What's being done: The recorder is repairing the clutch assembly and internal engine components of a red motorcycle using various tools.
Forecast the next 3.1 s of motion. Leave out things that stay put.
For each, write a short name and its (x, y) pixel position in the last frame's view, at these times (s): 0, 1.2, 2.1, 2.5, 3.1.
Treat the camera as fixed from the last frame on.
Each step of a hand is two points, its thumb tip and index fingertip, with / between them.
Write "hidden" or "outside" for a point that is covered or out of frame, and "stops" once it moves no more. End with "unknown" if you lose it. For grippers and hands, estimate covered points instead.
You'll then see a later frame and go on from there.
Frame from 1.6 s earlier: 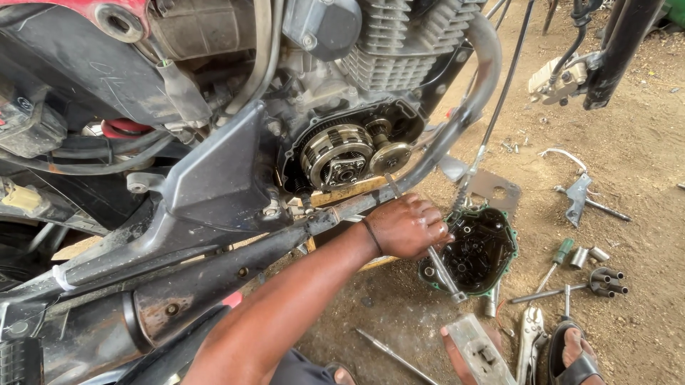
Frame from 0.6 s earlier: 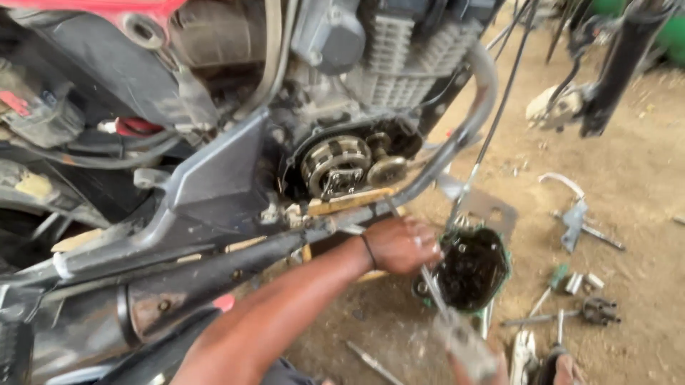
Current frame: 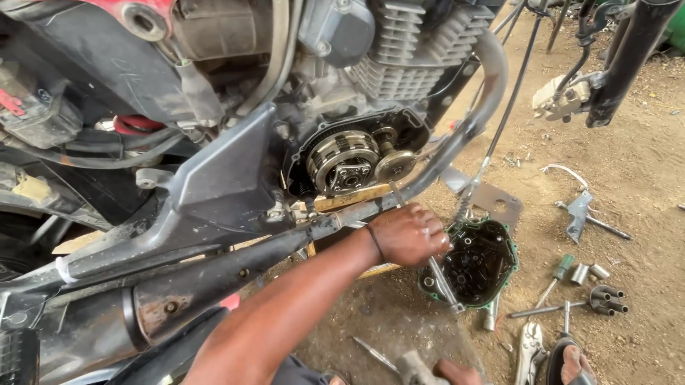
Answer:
steel hammer with metal handle: (430, 375) (532, 350) (512, 378) (517, 338) (525, 348)
right hand: (429, 368)/(436, 375) (502, 339)/(494, 333) (457, 380)/(475, 382) (470, 332)/(490, 343) (480, 337)/(494, 341)

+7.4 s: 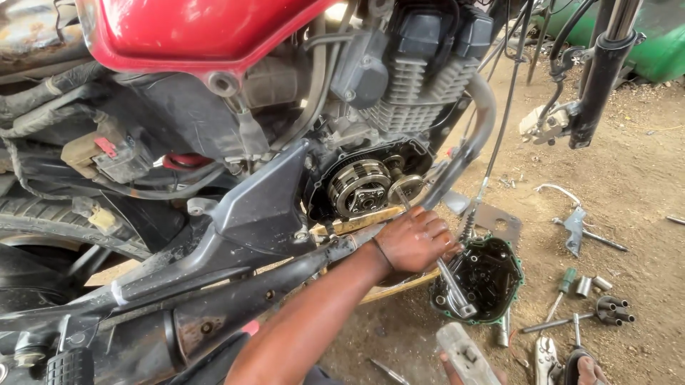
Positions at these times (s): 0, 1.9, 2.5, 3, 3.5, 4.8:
steel hammer with metal handle: (473, 358) outside outside hidden hidden (545, 349)
long steel rod with socket end: (436, 257) (454, 255) (460, 248) (465, 254) (483, 288) (498, 252)
left hand: (454, 252)/(442, 241) (466, 244)/(455, 231) (468, 241)/(458, 229) (470, 249)/(462, 235) (489, 291)/(475, 276) (476, 254)/(462, 246)
right hand: (443, 374)/(458, 359) outside (488, 352)/(486, 360) (519, 348)/(526, 340) unknown

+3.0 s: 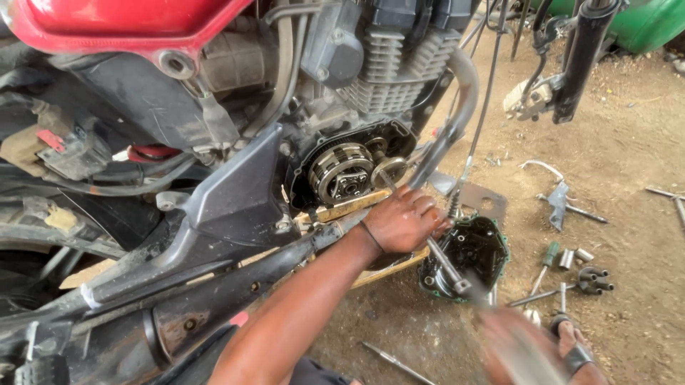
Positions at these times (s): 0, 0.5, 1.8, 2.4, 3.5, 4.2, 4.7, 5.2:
steel hammer with metal handle: (518, 348) hidden (509, 326) (488, 303) (414, 331) stops
long steel rod with socket end: (427, 235) (447, 267) (463, 231) (463, 304) (321, 343) stops
T-handle socket wrench with red grip: (410, 372) (410, 372) (410, 372) (410, 372) (458, 323) hidden hidden (374, 328)
short steel screwdriver bit: (370, 346) (370, 346) (370, 346) (370, 346) (399, 316) (371, 321) (353, 274) (352, 276)
left hand: (444, 231)/(436, 218) (464, 269)/(451, 257) (451, 235)/(438, 228) (434, 317)/(433, 312) (395, 332)/(395, 319) (377, 324)/(366, 322) (340, 277)/(358, 270) (337, 282)/(362, 279)

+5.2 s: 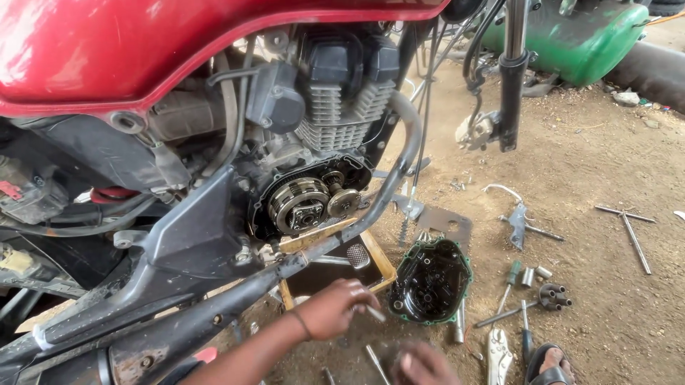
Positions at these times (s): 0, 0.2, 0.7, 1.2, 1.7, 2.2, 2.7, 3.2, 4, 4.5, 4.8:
steel hammer with metal handle: (427, 365) (427, 365) (427, 365) (427, 365) (427, 365) (427, 365) (427, 365) (427, 365) (477, 370) (452, 220) (449, 224)
short steel screwdriver bit: (371, 310) (382, 306) (378, 247) (377, 230) (374, 224) (373, 217) (370, 215) (373, 221) (381, 223) (380, 222) (372, 215)
left hand: (354, 310)/(377, 309) (356, 315)/(378, 309) (379, 238)/(379, 227) (376, 230)/(379, 228) (376, 223)/(379, 222) (376, 222)/(385, 221) (381, 217)/(385, 222) stops

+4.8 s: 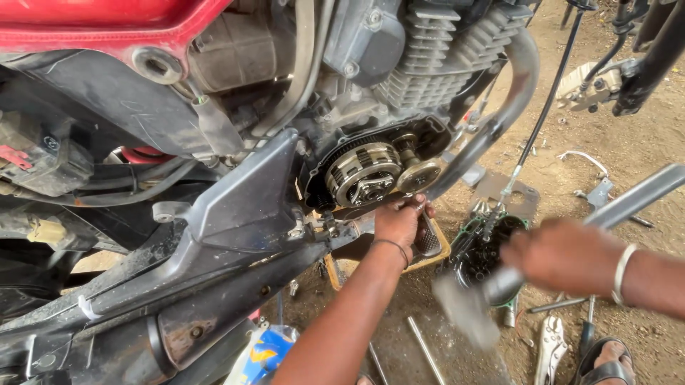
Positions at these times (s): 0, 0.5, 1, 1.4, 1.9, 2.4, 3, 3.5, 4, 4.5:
steel hammer with metal handle: (546, 255) (543, 235) (557, 225) (553, 223) (557, 231) (557, 234) (550, 249) (549, 265) (523, 332) (487, 360)
short steel screwdriver bit: (424, 217) (431, 218) (436, 220) (435, 221) (433, 220) (432, 221) (421, 211) (427, 207) (424, 212) (418, 202)
left hand: (423, 196)/(425, 198) (429, 195)/(430, 197) (431, 196)/(432, 199) (430, 197)/(432, 199) (431, 196)/(431, 201) (427, 194)/(429, 200) (420, 193)/(423, 197) (428, 190)/(429, 195) (428, 192)/(430, 199) (417, 182)/(414, 189)
right hand: (519, 259)/(525, 255) (523, 250)/(511, 245) (536, 236)/(536, 236) (535, 239)/(520, 234) (531, 245)/(528, 241) (533, 246)/(536, 242) (524, 252)/(523, 253) (523, 271)/(517, 270) (504, 338)/(493, 324) (458, 349)/(465, 330)

